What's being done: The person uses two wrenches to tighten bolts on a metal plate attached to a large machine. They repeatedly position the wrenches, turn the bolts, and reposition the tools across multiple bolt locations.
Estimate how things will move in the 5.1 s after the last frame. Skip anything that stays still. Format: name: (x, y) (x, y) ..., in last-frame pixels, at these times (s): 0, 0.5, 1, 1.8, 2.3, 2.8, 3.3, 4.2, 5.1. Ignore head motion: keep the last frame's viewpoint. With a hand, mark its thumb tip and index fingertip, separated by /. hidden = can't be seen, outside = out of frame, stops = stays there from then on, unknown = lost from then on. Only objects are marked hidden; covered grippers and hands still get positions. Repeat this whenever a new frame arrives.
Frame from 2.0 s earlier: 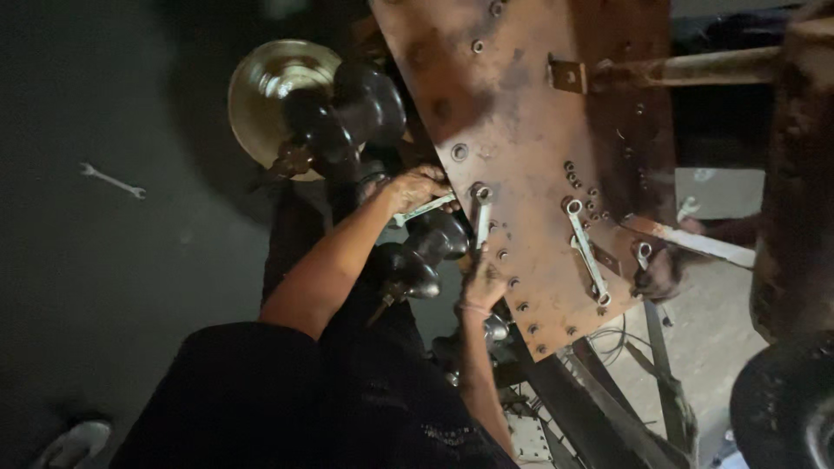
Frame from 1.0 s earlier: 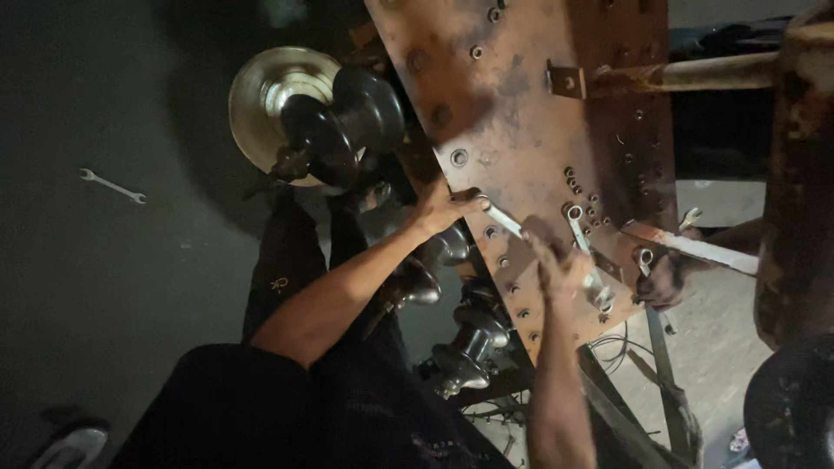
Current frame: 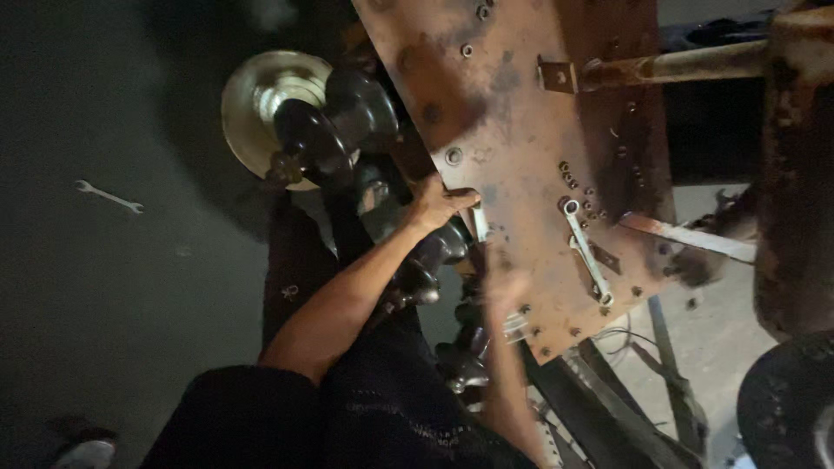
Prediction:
long silver double ring wrench: (495, 263) (505, 255) (492, 266) (503, 267) (529, 252) (497, 267) (549, 219) (484, 267) (542, 247)
silver open-end wrench: hidden hidden (427, 217) (423, 219) (418, 210) (423, 216) (422, 199) (428, 228) hidden
left hand: (476, 199)/(469, 194) (476, 199)/(471, 188) (466, 201)/(461, 199) (451, 204)/(458, 200) (455, 198)/(457, 200) (454, 201)/(456, 199) (460, 196)/(457, 201) (462, 212)/(463, 206) (474, 206)/(462, 210)
right hand: (501, 237)/(509, 247) (501, 230)/(511, 237) (496, 243)/(494, 258) (508, 245)/(501, 260) (514, 224)/(521, 219) (505, 250)/(497, 260) (530, 201)/(543, 195) (487, 248)/(482, 258) (537, 246)/(558, 245)

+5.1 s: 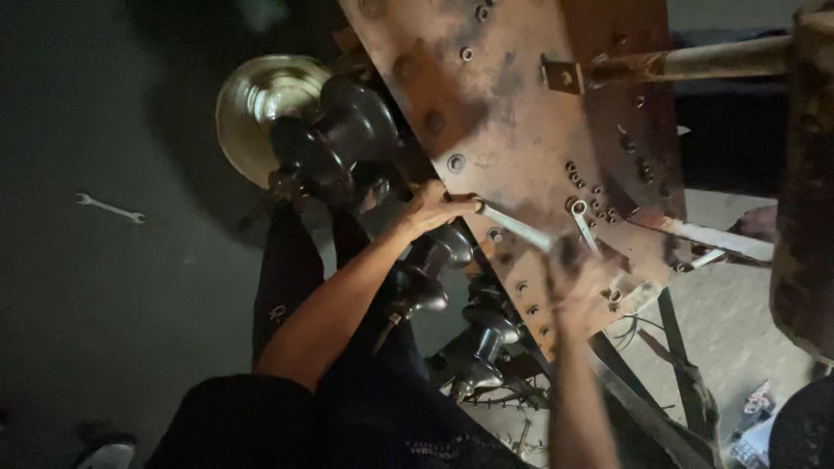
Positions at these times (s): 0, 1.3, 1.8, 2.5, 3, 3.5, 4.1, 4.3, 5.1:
long silver double ring wrench: (547, 245) (548, 230) (490, 269) (554, 246) (491, 268) (547, 254) (497, 191) stops
silver open-end wrench: hidden (419, 212) (426, 226) (431, 203) (437, 211) (421, 223) (427, 226) hidden hidden
left hand: (477, 206)/(465, 210) (457, 212)/(458, 216) (462, 206)/(464, 207) (455, 197)/(455, 201) (456, 206)/(458, 210) (458, 203)/(453, 201) (456, 221)/(457, 226) (459, 218)/(456, 227) (467, 221)/(462, 234)
right hand: (542, 244)/(564, 243) (528, 186)/(534, 206) (496, 245)/(484, 253) (526, 225)/(536, 229) (493, 239)/(495, 260) (522, 229)/(532, 230) (490, 161)/(487, 170) (496, 161)/(486, 171) (497, 164)/(488, 178)

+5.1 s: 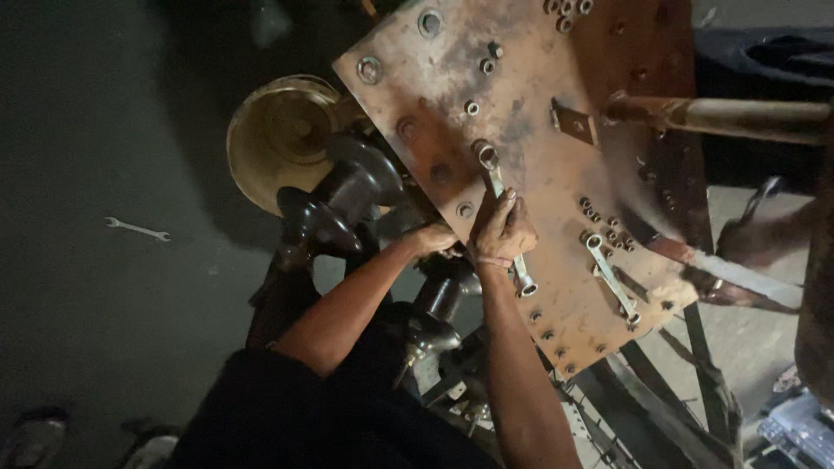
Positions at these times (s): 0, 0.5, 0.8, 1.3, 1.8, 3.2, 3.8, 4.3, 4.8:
long silver double ring wrench: (507, 220) (503, 220) (503, 220) (505, 217) (490, 268) (506, 286) (516, 252) (545, 249) (557, 216)
silver open-end wrench: hidden hidden hidden (433, 255) (434, 225) (431, 223) hidden hidden hidden
left hand: (480, 238)/(476, 250) (474, 234)/(480, 240) (476, 231)/(478, 239) (463, 224)/(469, 215) (447, 225)/(448, 213) (458, 191)/(462, 192) (486, 184)/(483, 180) (472, 195)/(461, 189) (472, 193)/(464, 184)
right hand: (510, 191)/(501, 202) (505, 195)/(498, 200) (506, 194)/(500, 199) (498, 192)/(502, 189) (454, 253)/(474, 233) (520, 282)/(495, 300) (507, 240)/(514, 236) (519, 228)/(540, 228) (537, 210)/(565, 197)

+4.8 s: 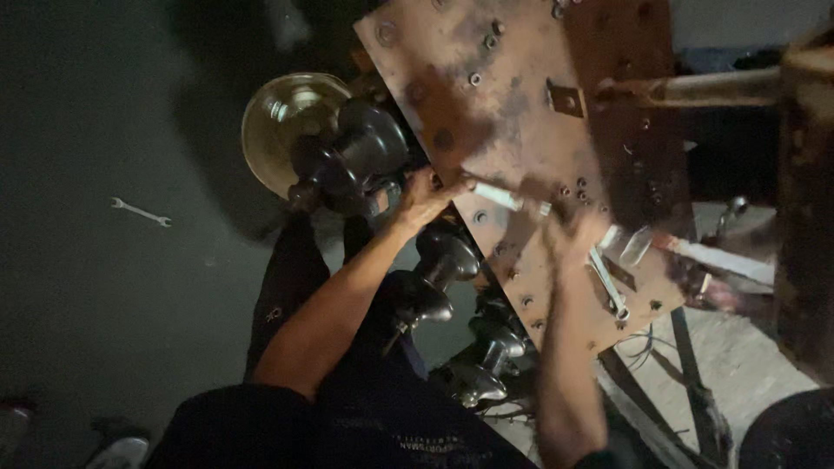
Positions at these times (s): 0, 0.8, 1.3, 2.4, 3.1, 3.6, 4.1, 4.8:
long silver double ring wrench: (550, 214) (555, 207) (568, 202) (485, 145) (481, 154) (505, 186) (478, 261) (491, 262)
silver open-end wrench: hidden hidden hidden (434, 234) (425, 238) (418, 241) (438, 233) (445, 232)
left hand: (471, 186)/(464, 179) (469, 187)/(463, 189) (469, 185)/(461, 188) (455, 190)/(465, 193) (452, 200)/(461, 196) (450, 202)/(456, 201) (453, 196)/(463, 191) (456, 196)/(461, 188)
right hand: (532, 206)/(558, 197) (529, 222)/(543, 210) (537, 203)/(558, 192) (476, 120)/(492, 120) (473, 139)/(487, 135) (505, 173)/(503, 200) (482, 246)/(480, 273) (496, 249)/(503, 252)

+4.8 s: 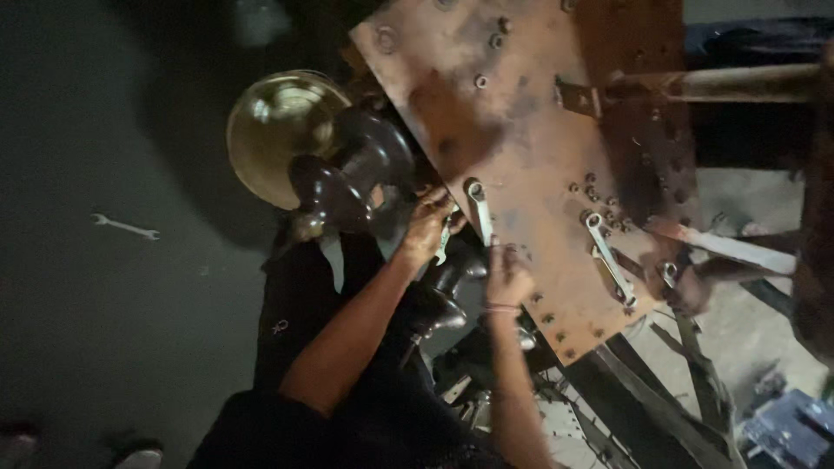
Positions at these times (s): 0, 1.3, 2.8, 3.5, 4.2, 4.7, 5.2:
long silver double ring wrench: (495, 258) (487, 156) (473, 155) (481, 157) (482, 154) (483, 184) (526, 216)
silver open-end wrench: (447, 232) (431, 229) (432, 244) (442, 231) (436, 234) (390, 202) (436, 234)
left hand: (457, 194)/(462, 185) (463, 182)/(469, 200) (448, 179)/(465, 181) (454, 178)/(470, 182) (454, 182)/(459, 182) (429, 207)/(427, 205) (483, 209)/(478, 214)
right hand: (500, 244)/(506, 246) (478, 140)/(490, 137) (463, 140)/(478, 136) (467, 145)/(481, 139) (470, 137)/(481, 141) (457, 176)/(477, 162) (510, 212)/(518, 204)

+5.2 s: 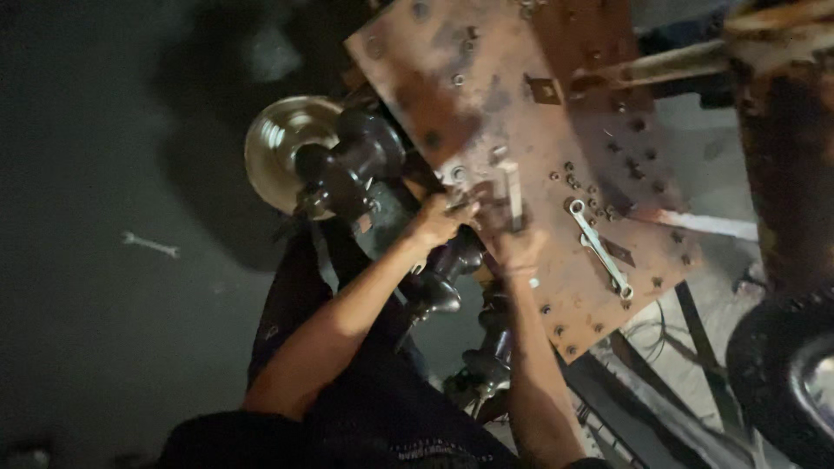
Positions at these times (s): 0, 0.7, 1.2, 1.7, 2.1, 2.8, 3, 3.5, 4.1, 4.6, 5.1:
long silver double ring wrench: (517, 215) (462, 148) (428, 172) (427, 174) (417, 175) (427, 221) (431, 251) (440, 293) (450, 301) (485, 261) (479, 206)
silver open-end wrench: (434, 234) (281, 253) (143, 194) (117, 216) (42, 232) (292, 174) (389, 211) (417, 204) (417, 219) (439, 212) (444, 196)
left hand: (476, 208)/(472, 215) (288, 252)/(281, 257) (150, 192)/(164, 189) (123, 216)/(131, 211) (50, 221)/(56, 212) (319, 131)/(327, 141) (400, 172)/(412, 175) (429, 177)/(436, 172) (427, 182)/(435, 186) (446, 179)/(449, 163) (443, 169)/(443, 147)
right hand: (502, 211)/(509, 204) (445, 141)/(450, 165) (415, 153)/(430, 170) (418, 153)/(427, 167) (411, 154)/(421, 164) (427, 186)/(414, 200) (440, 222)/(424, 241) (436, 270)/(424, 287) (471, 290)/(444, 302) (490, 251)/(478, 274) (479, 194)/(485, 210)

